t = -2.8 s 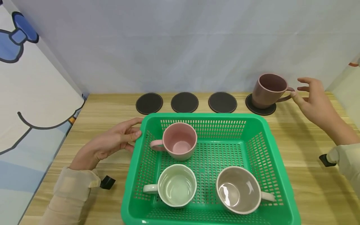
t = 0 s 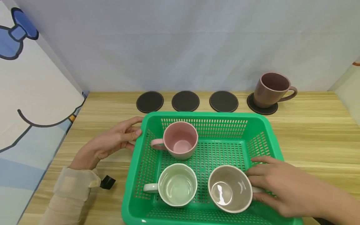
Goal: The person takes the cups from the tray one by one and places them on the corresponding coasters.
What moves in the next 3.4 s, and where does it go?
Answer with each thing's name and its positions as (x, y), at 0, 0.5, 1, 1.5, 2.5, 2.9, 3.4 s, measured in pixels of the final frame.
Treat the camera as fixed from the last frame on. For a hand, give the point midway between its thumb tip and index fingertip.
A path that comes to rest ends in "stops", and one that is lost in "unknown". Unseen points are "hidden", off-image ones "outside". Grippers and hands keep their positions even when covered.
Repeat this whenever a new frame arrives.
beige mug: (230, 189) (224, 187) (218, 180) (220, 180) (239, 130) (244, 108) (246, 83)
right hand: (238, 190) (238, 189) (236, 179) (238, 175) (255, 128) (260, 108) (256, 87)

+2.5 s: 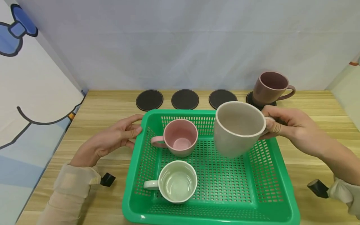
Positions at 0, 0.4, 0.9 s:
beige mug: (238, 128) (243, 106) (245, 82)
right hand: (254, 126) (259, 106) (255, 86)

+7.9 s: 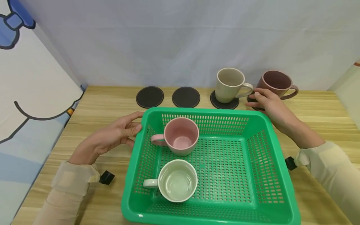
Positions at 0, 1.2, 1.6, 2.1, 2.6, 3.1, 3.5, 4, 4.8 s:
pink mug: (181, 136) (181, 136) (181, 136) (181, 136) (181, 136) (181, 134) (182, 135) (188, 135) (189, 134)
left hand: (148, 120) (147, 120) (146, 119) (148, 115) (159, 129) (163, 136) (162, 138) (166, 136) (169, 138)
right hand: (247, 91) (250, 117) stops

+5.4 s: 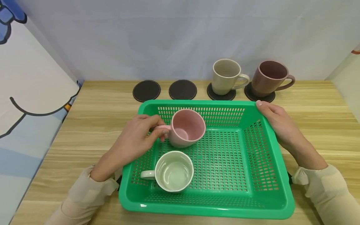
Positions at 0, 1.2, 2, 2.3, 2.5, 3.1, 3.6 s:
pink mug: (187, 128) (173, 102) (164, 82) (162, 74) (161, 69) (171, 67) (180, 73)
left hand: (166, 132) (151, 106) (142, 88) (141, 81) (141, 77) (152, 72) (162, 74)

